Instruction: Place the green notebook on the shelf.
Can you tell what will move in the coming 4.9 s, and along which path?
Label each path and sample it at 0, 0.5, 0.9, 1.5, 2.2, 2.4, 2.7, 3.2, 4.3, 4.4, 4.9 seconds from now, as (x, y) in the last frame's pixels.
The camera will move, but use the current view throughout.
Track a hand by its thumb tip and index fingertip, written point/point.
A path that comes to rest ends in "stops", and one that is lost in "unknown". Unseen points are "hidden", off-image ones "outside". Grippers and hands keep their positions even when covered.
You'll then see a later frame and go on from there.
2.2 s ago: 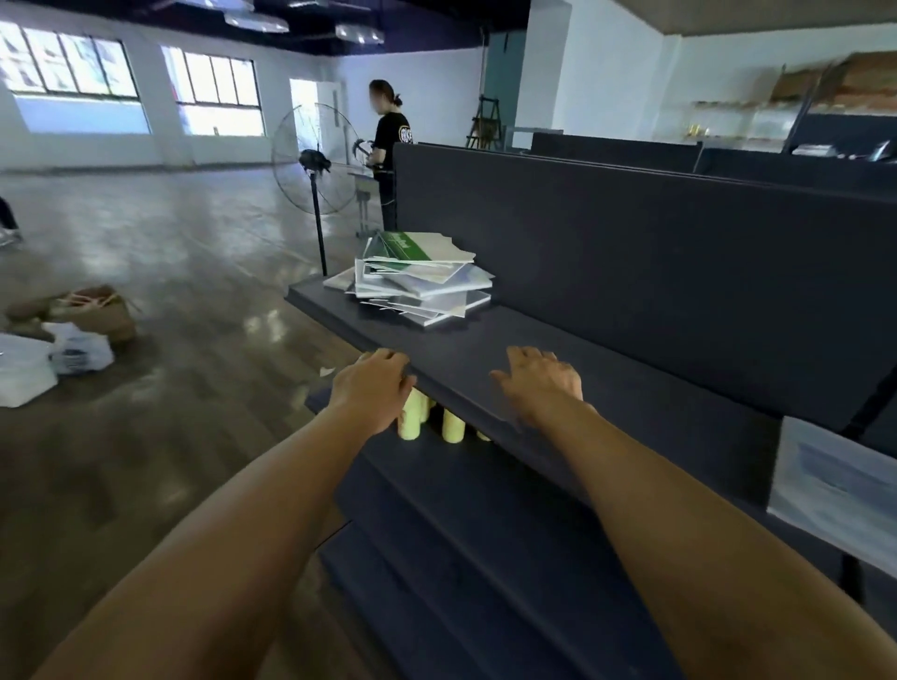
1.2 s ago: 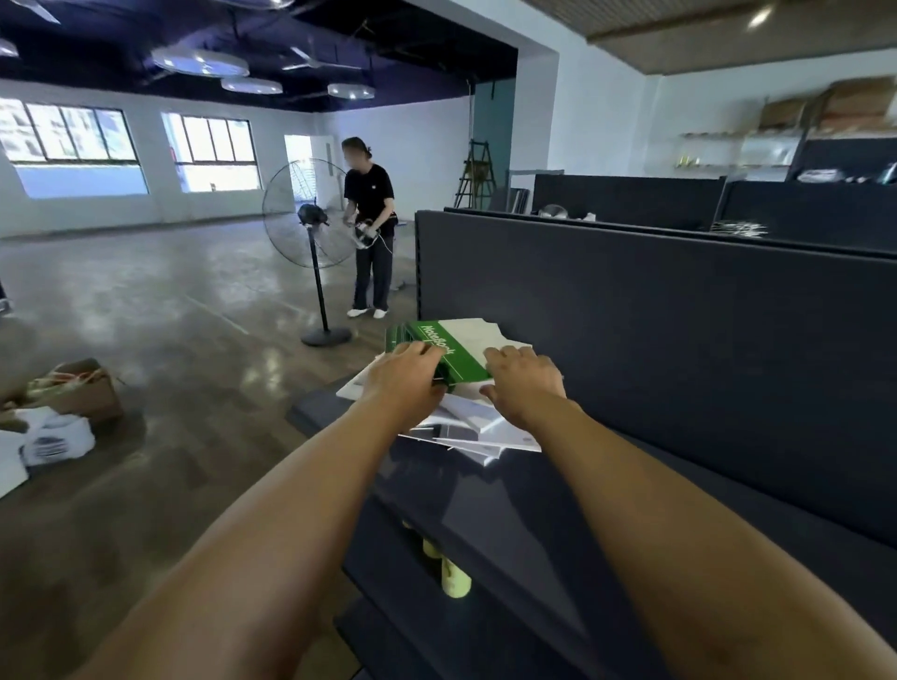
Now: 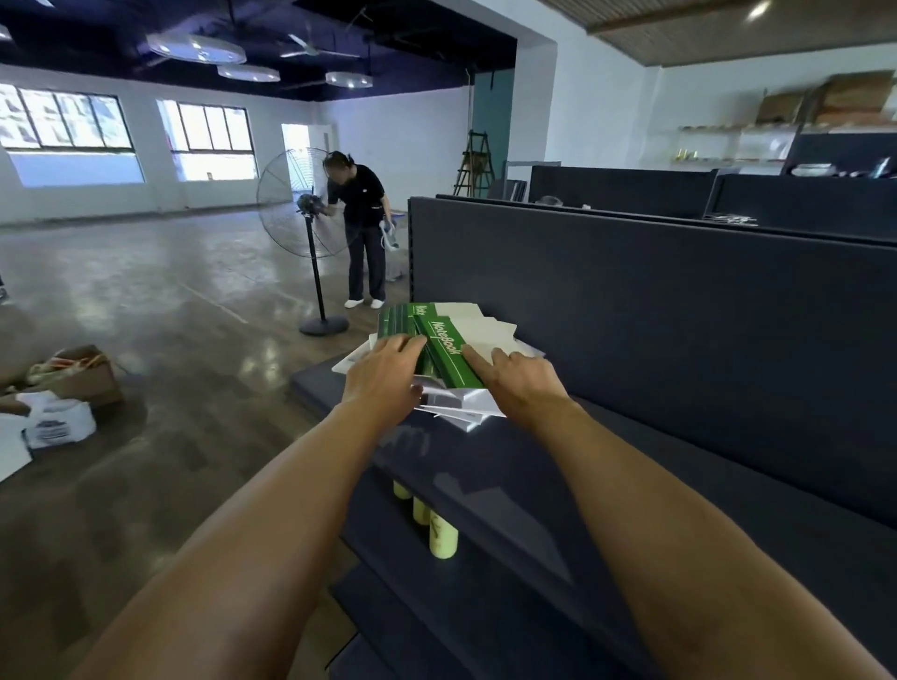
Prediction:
green and white notebooks: (474, 349) (603, 409) (780, 505) outside hidden outside outside hidden outside outside outside
left hand: (420, 383)/(422, 329) (516, 432)/(531, 378) (642, 489)/(662, 432) outside outside outside outside outside outside outside outside
right hand: (505, 373)/(466, 338) (652, 452)/(601, 392) (851, 577)/(782, 480) unknown

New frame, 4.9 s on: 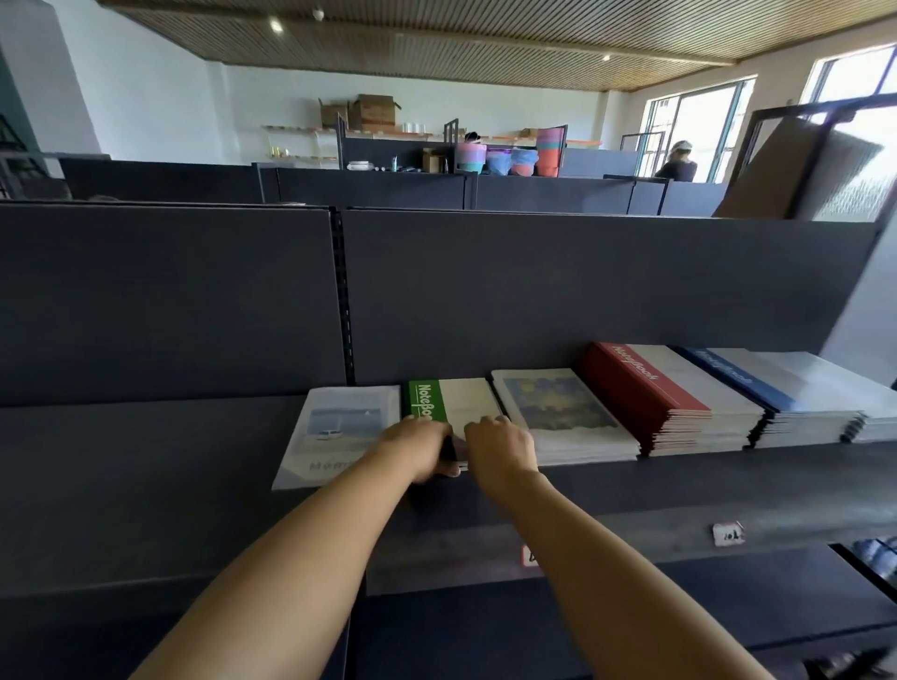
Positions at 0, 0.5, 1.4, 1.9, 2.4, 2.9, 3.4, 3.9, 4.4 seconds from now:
left hand: (458, 464)/(453, 441) (422, 453)/(405, 441) outside outside outside outside outside outside outside
right hand: (484, 448)/(474, 431) (473, 446)/(470, 435) (92, 530)/(124, 501) outside outside outside outside outside outside

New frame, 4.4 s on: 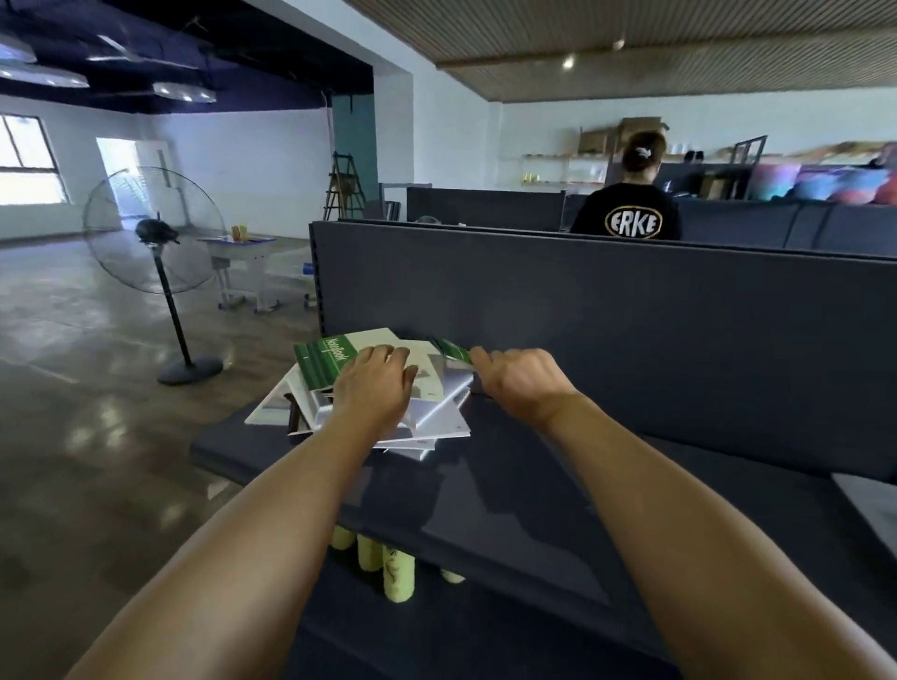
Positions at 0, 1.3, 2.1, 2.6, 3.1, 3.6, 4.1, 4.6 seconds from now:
green and white notebook: (469, 356) outside outside outside outside outside stops
left hand: (409, 361)/(400, 347) outside outside outside outside outside (648, 605)/(597, 548) (396, 535)/(371, 489)
right hand: (483, 367)/(474, 351) outside outside outside outside outside (787, 577)/(759, 539) (529, 488)/(527, 470)

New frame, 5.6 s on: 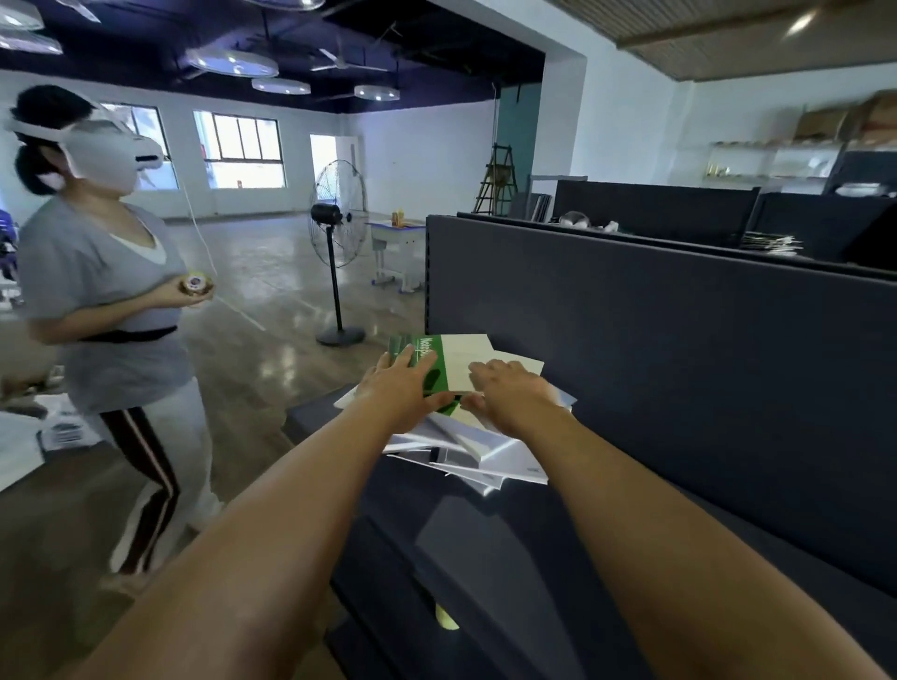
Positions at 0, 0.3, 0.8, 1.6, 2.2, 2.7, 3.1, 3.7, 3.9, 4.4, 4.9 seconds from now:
green and white notebook: (451, 362) (453, 362) (454, 367) (578, 439) outside hidden hidden hidden hidden hidden hidden
left hand: (450, 390)/(430, 346) (458, 394)/(434, 355) (427, 389)/(440, 370) (527, 472)/(568, 421) outside unknown
right hand: (462, 394)/(476, 370) (467, 387)/(474, 374) (490, 399)/(493, 379) (648, 512)/(621, 441) outside unknown

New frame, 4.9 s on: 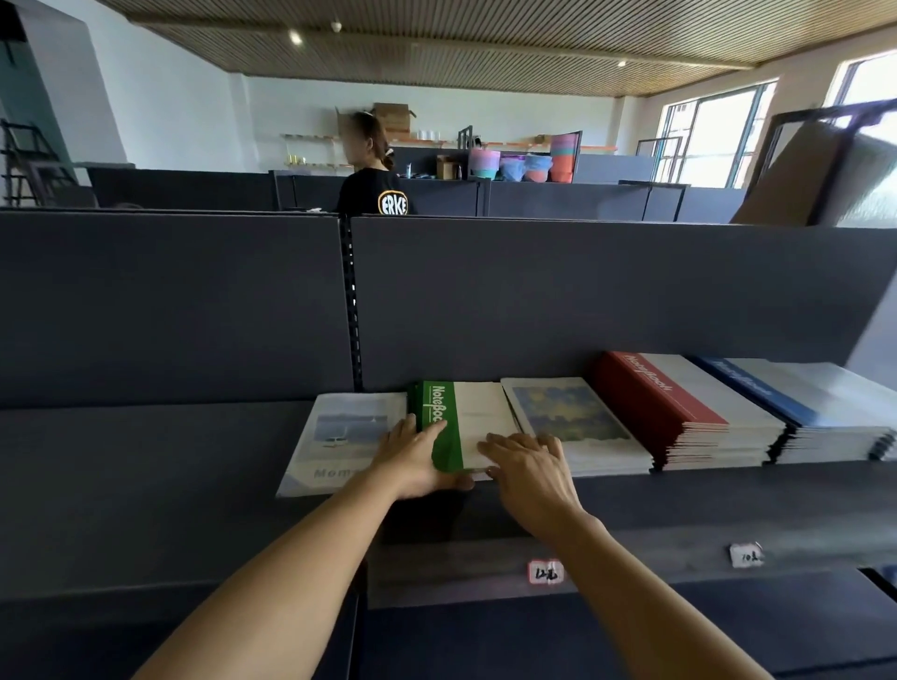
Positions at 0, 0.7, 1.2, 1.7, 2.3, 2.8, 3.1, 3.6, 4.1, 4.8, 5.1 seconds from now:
white notebook with blue picture: (345, 440) (345, 440) (370, 444) (359, 438) (332, 439) stops
left hand: (478, 486)/(442, 411) (454, 467)/(466, 424) (372, 408)/(348, 393) (321, 441)/(295, 432) (430, 409)/(410, 400) (443, 430)/(431, 429) (429, 432)/(417, 428) (432, 434)/(432, 411) (308, 462)/(281, 463) outside outside
right hand: (486, 463)/(473, 434) (479, 471)/(477, 432) (478, 469)/(476, 433) (467, 470)/(475, 440) (467, 469)/(474, 438) (471, 466)/(476, 438) (463, 466)/(469, 438) (459, 471)/(466, 441) (394, 450)/(417, 447) (34, 537)/(92, 506) outside

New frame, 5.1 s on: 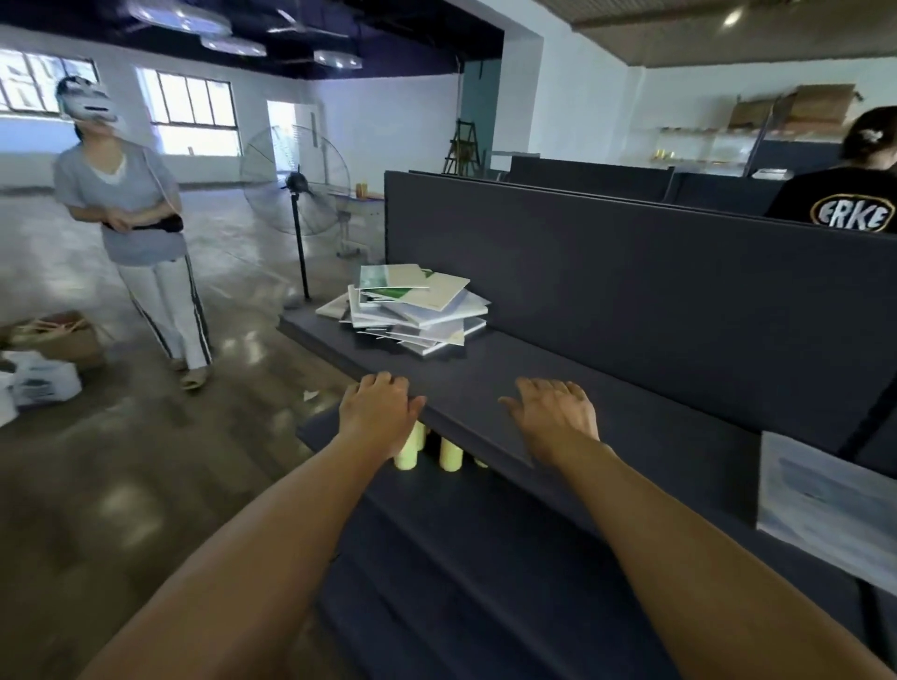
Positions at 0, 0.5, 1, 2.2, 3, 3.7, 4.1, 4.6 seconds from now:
green and white notebook: (392, 276) (392, 276) (392, 276) (414, 277) (614, 355) outside outside outside
left hand: (420, 392)/(402, 383) (368, 325)/(368, 308) (394, 300)/(384, 270) (385, 299)/(403, 283) (566, 361)/(603, 336) outside outside outside
right hand: (505, 394)/(520, 386) (440, 307)/(453, 298) (408, 310)/(410, 272) (429, 308)/(417, 278) (622, 386)/(613, 340) outside outside outside

